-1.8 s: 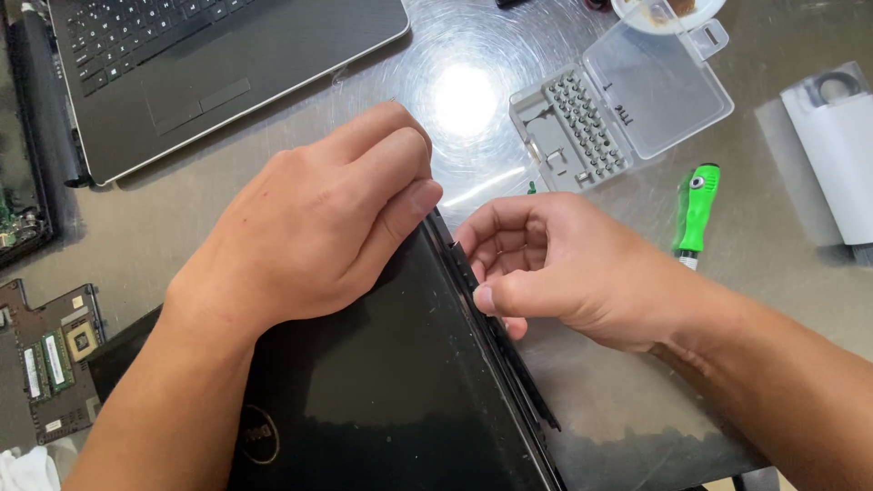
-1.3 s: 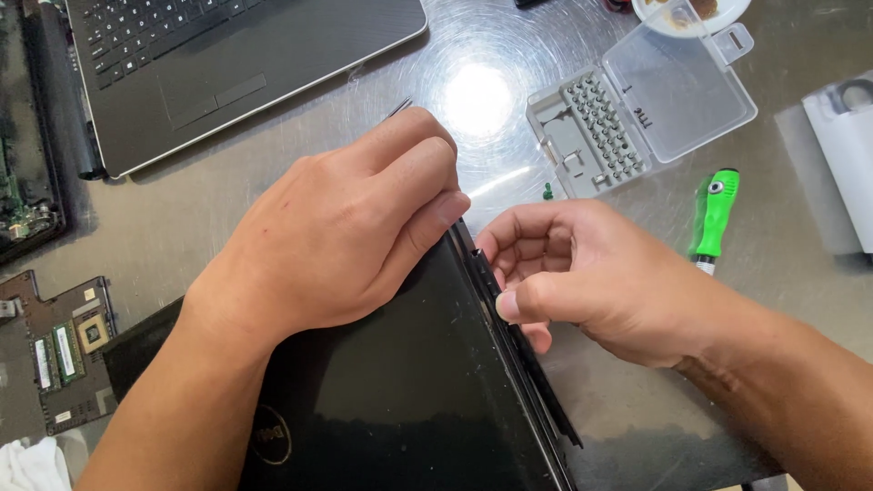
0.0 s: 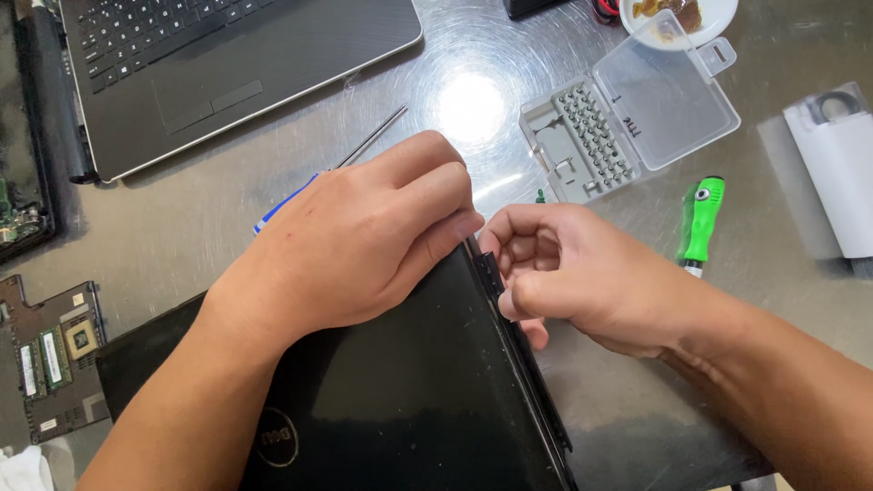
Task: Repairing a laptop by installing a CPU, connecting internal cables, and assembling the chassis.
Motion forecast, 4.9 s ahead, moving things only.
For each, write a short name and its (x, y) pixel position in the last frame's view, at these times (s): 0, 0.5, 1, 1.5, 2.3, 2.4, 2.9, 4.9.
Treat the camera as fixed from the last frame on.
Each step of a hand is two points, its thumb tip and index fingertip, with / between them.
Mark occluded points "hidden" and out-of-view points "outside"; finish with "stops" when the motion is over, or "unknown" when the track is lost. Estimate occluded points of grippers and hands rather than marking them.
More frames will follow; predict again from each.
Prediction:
black Dell laptop: (362, 402) (367, 401) (362, 401) (358, 403) (350, 412) (348, 409) (341, 413) (190, 435)
thin black optical drive bezel: (528, 353) (533, 358) (539, 355) (540, 360) (538, 351) (534, 344) (528, 337) (503, 351)
left hand: (466, 209)/(443, 215) (466, 210)/(442, 217) (475, 216)/(450, 219) (484, 223)/(455, 222) (481, 220)/(457, 219) (483, 219)/(455, 217) (489, 218)/(459, 216) outside
right hand: (505, 299)/(490, 272) (522, 314)/(499, 273) (526, 303)/(499, 268) (526, 308)/(501, 278) (524, 303)/(512, 275) (518, 302)/(493, 271) (510, 295)/(504, 270) unknown

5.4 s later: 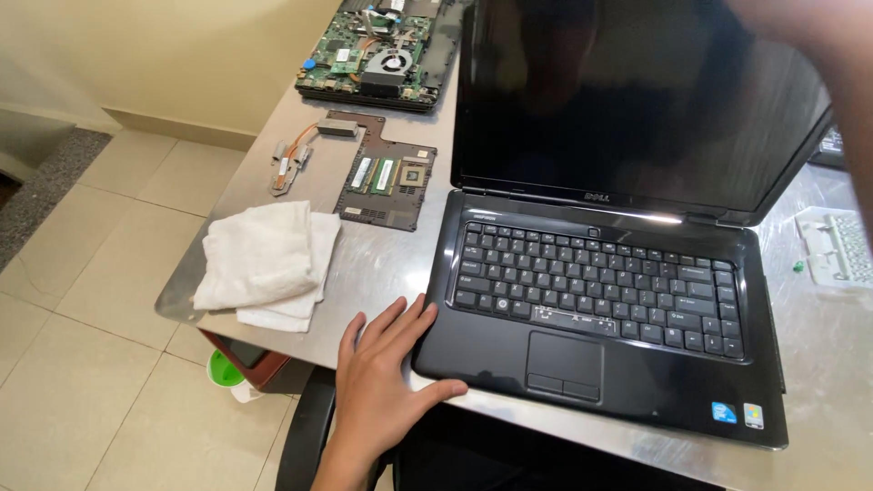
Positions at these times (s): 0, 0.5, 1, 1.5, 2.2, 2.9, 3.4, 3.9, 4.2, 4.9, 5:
black Dell laptop: (603, 232) (594, 228) (586, 240) (584, 248) (585, 262) stops
black Inspiron hinge cover strip: (600, 224) (600, 224) (600, 224) (600, 224) (600, 224) (589, 233) (589, 236) (586, 235) (590, 232) (599, 227) (594, 222)
left hand: (467, 384)/(436, 306) (464, 230)/(439, 169) (459, 207)/(440, 203) (453, 209)/(437, 206) (479, 224)/(468, 195) (466, 245)/(478, 201) (465, 238)/(471, 205) (468, 240)/(477, 208) (465, 232)/(481, 207) (475, 254)/(450, 194) (469, 243)/(453, 200)

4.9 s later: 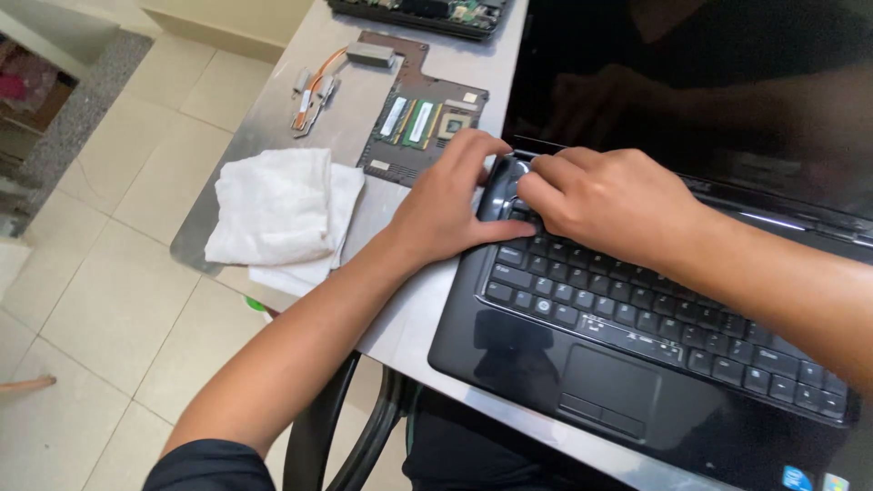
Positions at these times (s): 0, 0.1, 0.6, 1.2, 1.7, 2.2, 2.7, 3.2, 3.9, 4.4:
black Inspiron hinge cover strip: (709, 222) (707, 215) (694, 211) (712, 229) (673, 209) (686, 204) (687, 206) (685, 207) (674, 211) (673, 210)
left hand: (530, 229)/(510, 150) (524, 215)/(512, 158) (509, 207)/(512, 142) (504, 201)/(507, 156) (507, 193)/(518, 172) (523, 177)/(528, 173) (535, 197)/(537, 163) (517, 171)/(535, 164) (504, 185)/(505, 158) (505, 187)/(503, 149)
right hand: (543, 194)/(543, 184) (535, 192)/(538, 184) (556, 194)/(552, 189) (546, 197)/(564, 187) (774, 272)/(766, 211) (861, 258)/(863, 254) outside outside outside outside

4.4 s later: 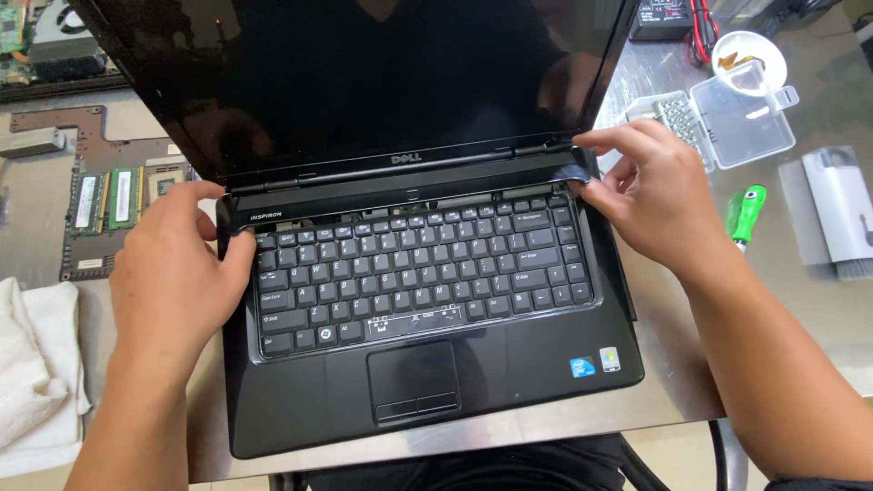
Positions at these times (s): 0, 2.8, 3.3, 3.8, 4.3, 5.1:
left hand: (237, 236)/(218, 197) (233, 234)/(216, 198) (237, 233)/(200, 218) (273, 334)/(218, 293) (306, 412)/(266, 309) (435, 443)/(425, 342)
right hand: (577, 183)/(576, 146) (575, 188)/(594, 141) (572, 179)/(585, 146) (576, 239)/(605, 183) (588, 346)/(617, 256) (638, 291)/(627, 251)

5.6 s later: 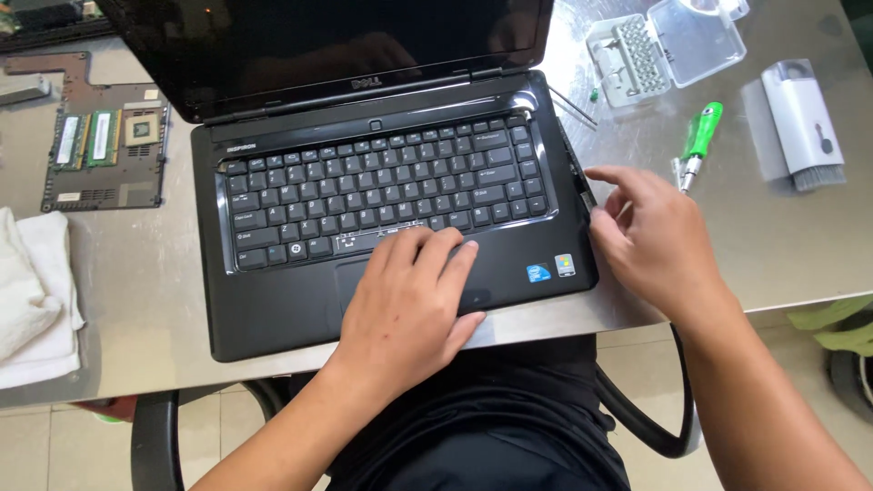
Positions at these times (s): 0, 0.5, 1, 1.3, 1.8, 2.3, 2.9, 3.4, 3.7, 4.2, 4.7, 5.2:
black Dell laptop: (382, 161) (383, 176) (388, 168) (388, 167) (382, 153) (382, 153) (382, 153) (357, 142) (346, 150) (348, 144) (348, 142) (368, 154)
black Inspiron hinge cover strip: (374, 117) (374, 117) (374, 117) (374, 117) (374, 117) (372, 126) (375, 120) (348, 119) (335, 125) (345, 129) (341, 125) (311, 81)
left hand: (478, 318)/(467, 245) (353, 337)/(360, 276) (314, 349)/(293, 268) (310, 346)/(295, 271) (326, 299)/(294, 230) (213, 165)/(192, 135) (198, 159)/(182, 137) (136, 61)/(175, 93) (140, 56)/(169, 106) (143, 50)/(175, 110) (139, 50)/(165, 100) (140, 62)/(174, 71)
right hand: (598, 213)/(584, 176) (524, 308)/(500, 237) (517, 315)/(499, 217) (517, 314)/(501, 218) (502, 281)/(496, 195) (500, 118)/(497, 72) (480, 116)/(472, 91) (347, 152)/(327, 112) (285, 157)/(271, 113) (312, 164)/(315, 109) (300, 155)/(288, 108) (258, 58)/(261, 67)

